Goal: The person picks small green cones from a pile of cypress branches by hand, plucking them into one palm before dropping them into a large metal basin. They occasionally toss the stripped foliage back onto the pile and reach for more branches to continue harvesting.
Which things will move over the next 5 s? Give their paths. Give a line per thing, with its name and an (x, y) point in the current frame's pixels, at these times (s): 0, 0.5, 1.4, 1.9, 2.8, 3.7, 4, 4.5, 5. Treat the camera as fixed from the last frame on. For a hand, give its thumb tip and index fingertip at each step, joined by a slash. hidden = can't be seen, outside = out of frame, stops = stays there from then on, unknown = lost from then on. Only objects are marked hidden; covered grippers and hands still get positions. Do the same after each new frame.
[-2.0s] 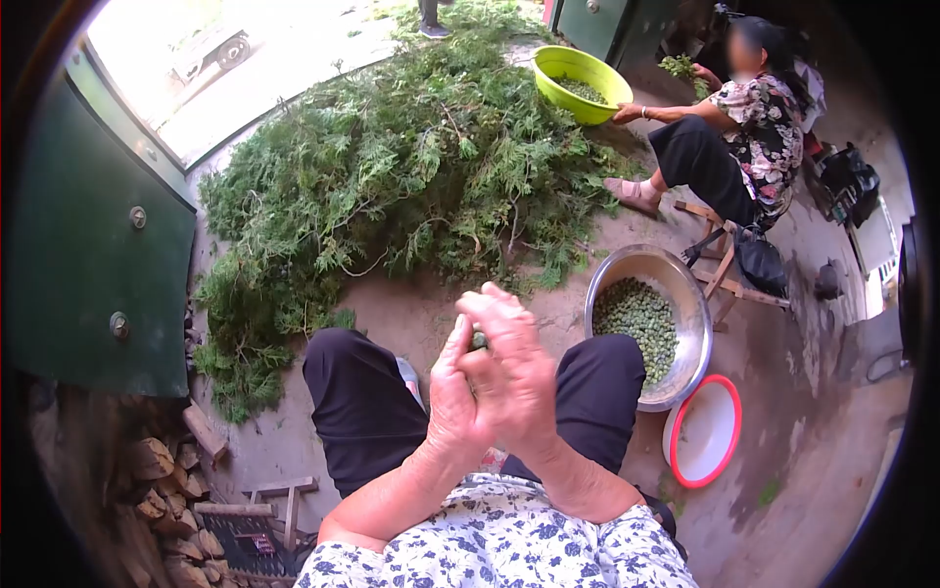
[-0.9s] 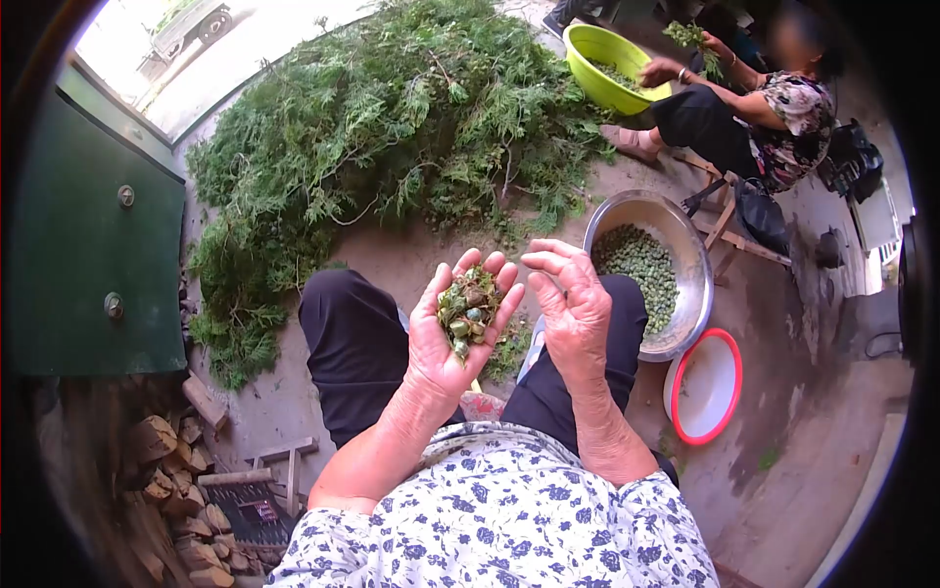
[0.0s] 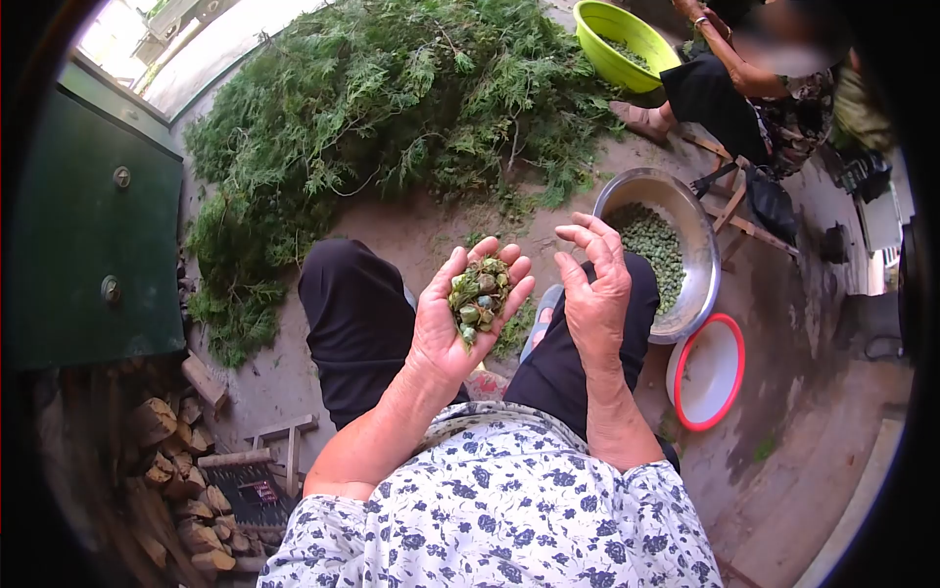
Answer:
handful of small green cypress cones: (479, 295) (485, 298) (490, 301) (474, 302) (497, 285) (477, 304) (452, 307) (453, 305) (447, 299)
left hand: (457, 249)/(489, 243) (474, 255)/(503, 252) (475, 259)/(499, 260) (460, 261)/(483, 259) (493, 243)/(517, 237) (456, 261)/(485, 260) (429, 264)/(451, 261) (435, 263)/(458, 262) (433, 257)/(460, 254)
right hand: (560, 250)/(560, 234) (496, 309)/(496, 291) (529, 289)/(525, 268) (547, 276)/(537, 267) (571, 277)/(574, 269) (521, 281)/(508, 279) (503, 282)/(487, 284) (458, 341)/(461, 304) (455, 297)/(452, 299)

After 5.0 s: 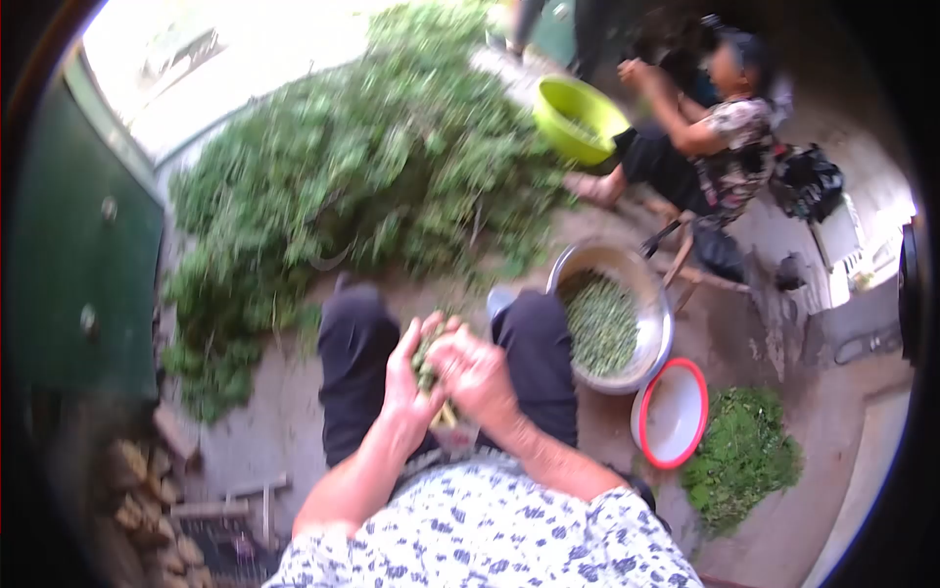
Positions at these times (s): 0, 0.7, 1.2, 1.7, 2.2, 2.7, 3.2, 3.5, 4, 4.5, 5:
right hand: (437, 353)/(434, 355) (460, 323)/(458, 311) (456, 336)/(453, 325) (479, 329)/(473, 323) (468, 331)/(463, 323) (460, 333)/(455, 325) (454, 356)/(454, 342) (446, 364)/(441, 350) (458, 353)/(454, 349) (450, 360)/(445, 351) (448, 360)/(445, 338)

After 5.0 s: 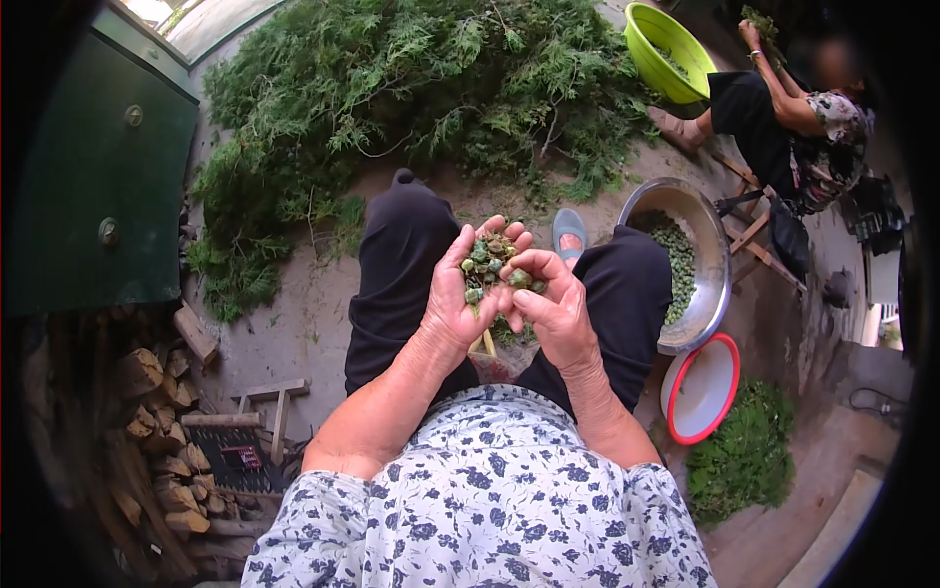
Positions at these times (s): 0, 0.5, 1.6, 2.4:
handful of small green cypress cones: (488, 263) (489, 260) (487, 253) (501, 246)
left hand: (468, 228)/(500, 222) (466, 223)/(499, 218) (463, 220)/(497, 207) (477, 212)/(514, 200)
right hand: (513, 292)/(514, 263) (510, 293)/(501, 285) (507, 292)/(502, 283) (512, 289)/(515, 276)

